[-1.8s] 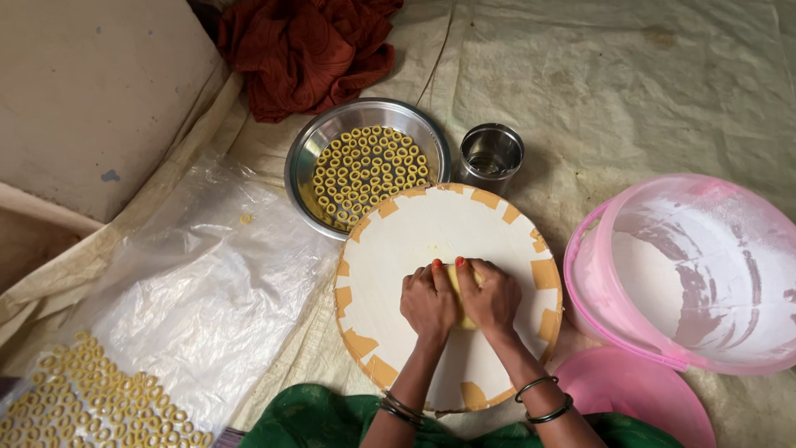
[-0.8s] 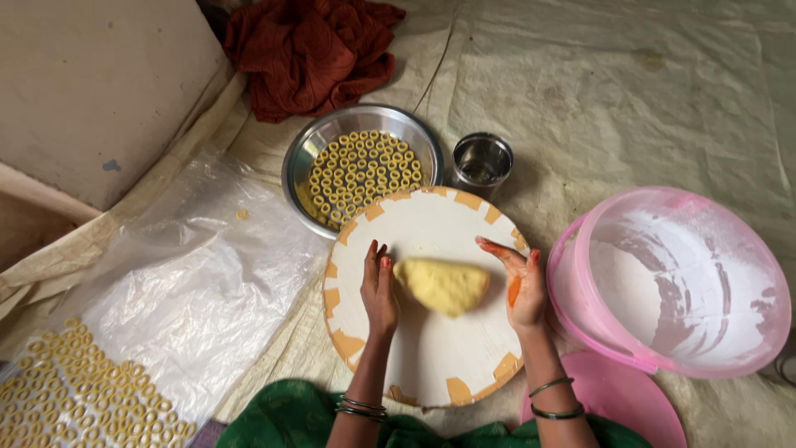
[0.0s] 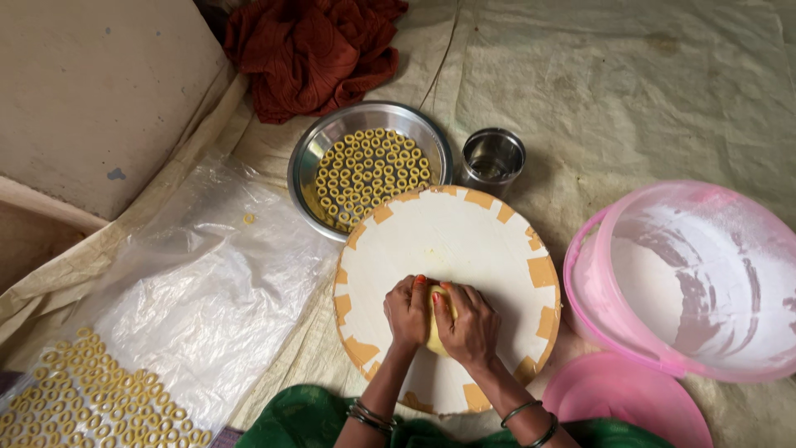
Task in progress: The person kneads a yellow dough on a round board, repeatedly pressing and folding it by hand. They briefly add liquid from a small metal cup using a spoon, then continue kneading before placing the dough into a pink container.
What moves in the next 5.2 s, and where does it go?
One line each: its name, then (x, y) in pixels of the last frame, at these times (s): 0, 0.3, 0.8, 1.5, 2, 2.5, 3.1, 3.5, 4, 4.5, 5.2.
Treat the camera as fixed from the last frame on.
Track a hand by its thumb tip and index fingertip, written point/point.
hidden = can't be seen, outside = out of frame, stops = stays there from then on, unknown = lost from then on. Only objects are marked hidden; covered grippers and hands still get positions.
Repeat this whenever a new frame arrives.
yellow dough ball: (439, 319) (439, 316) (467, 281) (431, 305) (433, 313) (430, 302) (498, 262) (441, 268) (465, 258) (472, 257) (473, 253)
left hand: (419, 277)/(430, 284) (418, 271)/(423, 273) (371, 273)/(380, 251) (405, 255)/(418, 241) (418, 266)/(432, 269) (389, 264)/(384, 239) (378, 278)/(384, 253) (414, 294)/(395, 264) (408, 294)/(358, 266) (409, 272)/(356, 252) (428, 240)/(361, 226)
right hand: (438, 294)/(445, 281) (441, 281)/(444, 279) (516, 244)/(483, 247) (465, 276)/(459, 255) (434, 290)/(438, 274) (434, 270)/(430, 278) (557, 235)/(515, 229) (443, 272)/(440, 254) (457, 262)/(475, 231) (474, 251)/(482, 227) (476, 251)/(484, 228)

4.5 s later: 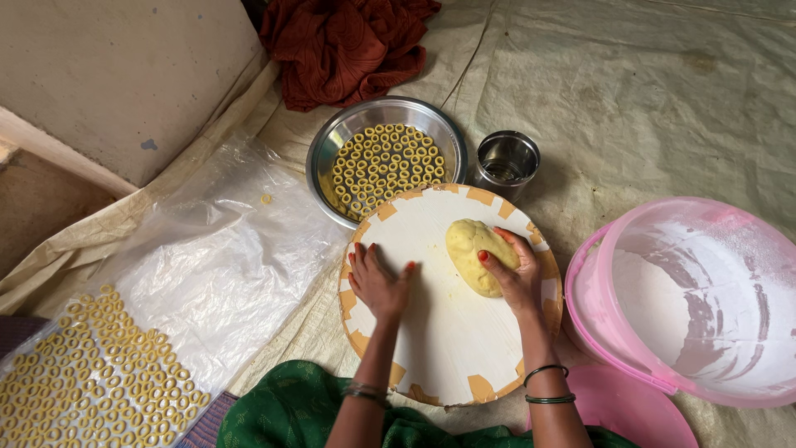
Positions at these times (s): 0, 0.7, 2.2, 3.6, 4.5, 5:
yellow dough ball: (480, 258) (482, 254) (485, 259) (454, 281) (454, 290) (432, 302)
left hand: (418, 267)/(368, 243) (439, 237)/(375, 218) (468, 225)/(461, 210) (435, 262)/(438, 238) (406, 279)/(409, 254) (401, 284)/(418, 261)
right hand: (482, 252)/(494, 229) (485, 252)/(496, 230) (512, 241)/(494, 224) (471, 262)/(471, 254) (498, 265)/(473, 275) (420, 315)/(431, 269)

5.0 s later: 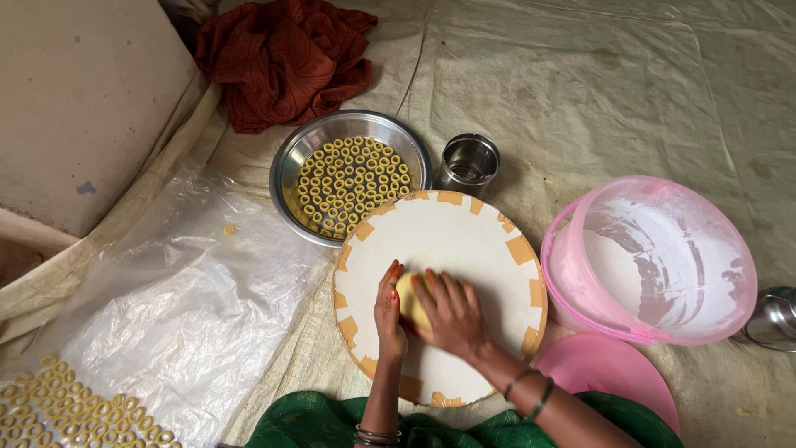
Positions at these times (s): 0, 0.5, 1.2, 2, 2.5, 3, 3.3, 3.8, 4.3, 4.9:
yellow dough ball: (420, 302) (475, 249) (436, 280) (460, 284) (460, 289) (456, 292) (450, 274) (452, 301) (449, 313) (453, 289)
left hand: (389, 290)/(399, 266) (390, 284)/(396, 261) (408, 284)/(409, 260) (428, 293)/(416, 266) (429, 273)/(430, 249) (438, 268)/(442, 261) (413, 243)/(418, 223) (435, 256)/(429, 251) (433, 277)/(435, 284) (451, 294)/(433, 256)
right hand: (410, 317)/(415, 271) (476, 219)/(484, 202) (421, 283)/(430, 251) (451, 290)/(445, 264) (499, 254)/(468, 237) (460, 263)/(457, 256) (470, 245)/(463, 234) (468, 253)/(453, 244) (453, 278)/(451, 287) (470, 271)/(449, 256)

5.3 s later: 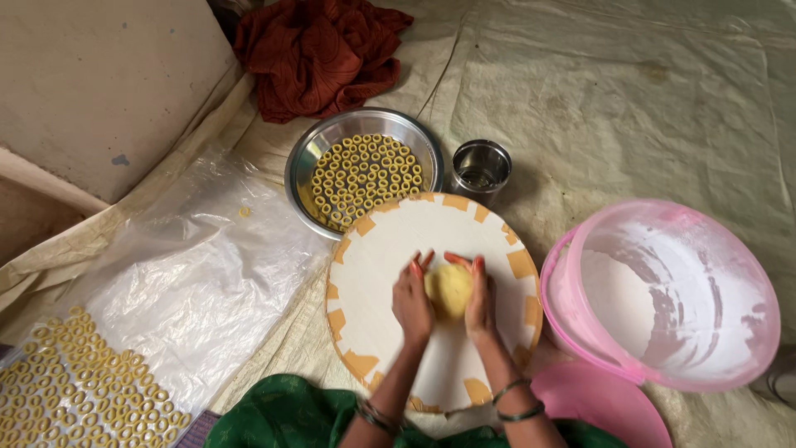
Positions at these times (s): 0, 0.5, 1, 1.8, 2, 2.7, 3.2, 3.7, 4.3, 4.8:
yellow dough ball: (448, 290) (438, 286) (445, 279) (448, 291) (434, 309) (444, 284) (439, 289) (437, 276) (435, 280) (419, 281)
left hand: (417, 265)/(429, 252) (421, 259)/(425, 264) (388, 271)/(384, 256) (438, 265)/(437, 249) (431, 306)/(433, 282) (431, 246)/(428, 256) (425, 259)/(437, 252) (382, 245)/(383, 230) (377, 265)/(381, 245) (402, 270)/(403, 247)
right hand: (481, 261)/(447, 259) (447, 255)/(447, 262) (484, 248)/(470, 250) (455, 271)/(458, 252) (437, 313)/(445, 283) (441, 251)/(446, 255) (423, 295)/(441, 254) (439, 260)/(444, 253) (437, 349)/(431, 300) (434, 278)/(440, 244)

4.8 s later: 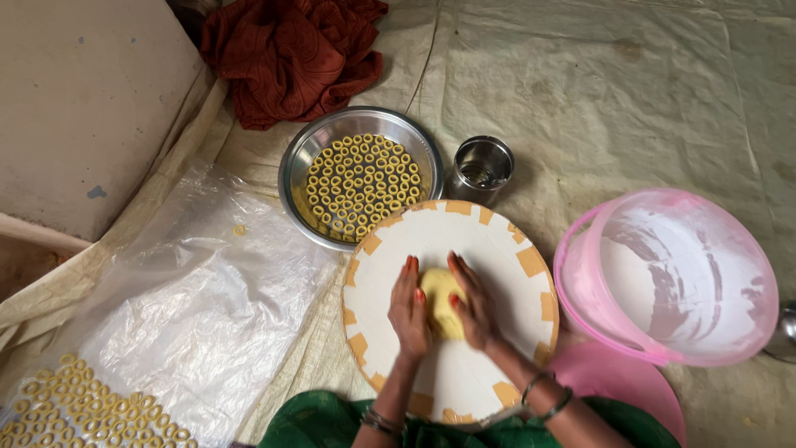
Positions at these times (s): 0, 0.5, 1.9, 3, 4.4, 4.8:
yellow dough ball: (440, 302) (439, 302) (435, 310) (502, 265) (504, 264) (487, 302)
left hand: (424, 293)/(421, 268) (419, 279)/(419, 266) (416, 275)/(430, 267) (407, 291)/(399, 268) (401, 297)/(402, 273) (405, 297)/(407, 272)
right hand: (454, 298)/(455, 260) (444, 277)/(438, 267) (432, 293)/(438, 276) (554, 248)/(523, 237) (508, 234)/(503, 223) (528, 270)/(510, 264)

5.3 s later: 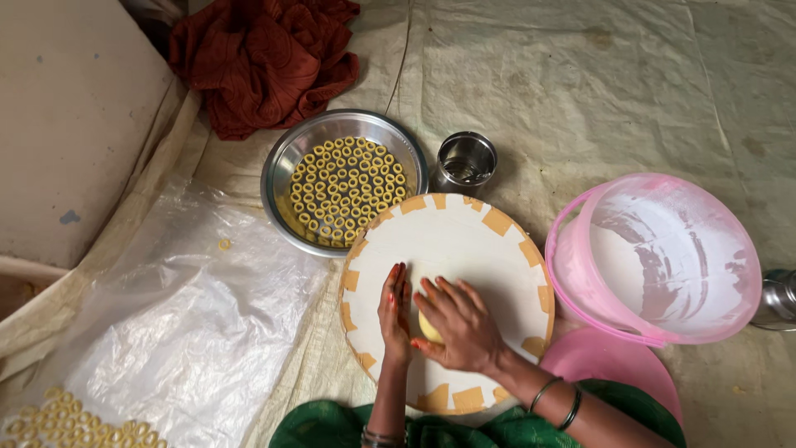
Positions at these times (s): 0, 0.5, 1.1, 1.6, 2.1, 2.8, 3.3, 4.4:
yellow dough ball: (439, 319) (482, 270) (445, 287) (450, 317) (437, 287) (472, 263) (469, 267) (447, 280)
round white board with taped rim: (446, 304) (446, 304) (446, 304) (446, 304) (446, 304) (451, 285) (448, 288) (433, 308)
left hand: (389, 295)/(394, 266) (392, 297)/(393, 267) (388, 294)/(388, 267) (391, 308)/(391, 281) (399, 293)/(396, 270) (353, 318)/(370, 311) (351, 334)/(384, 312) (398, 290)/(384, 267)
right hand: (414, 337)/(417, 292) (504, 233)/(496, 231) (482, 273)/(472, 291) (420, 349)/(429, 311) (420, 303)/(422, 278) (473, 251)/(464, 237) (472, 254)/(464, 240) (449, 302)/(447, 275)

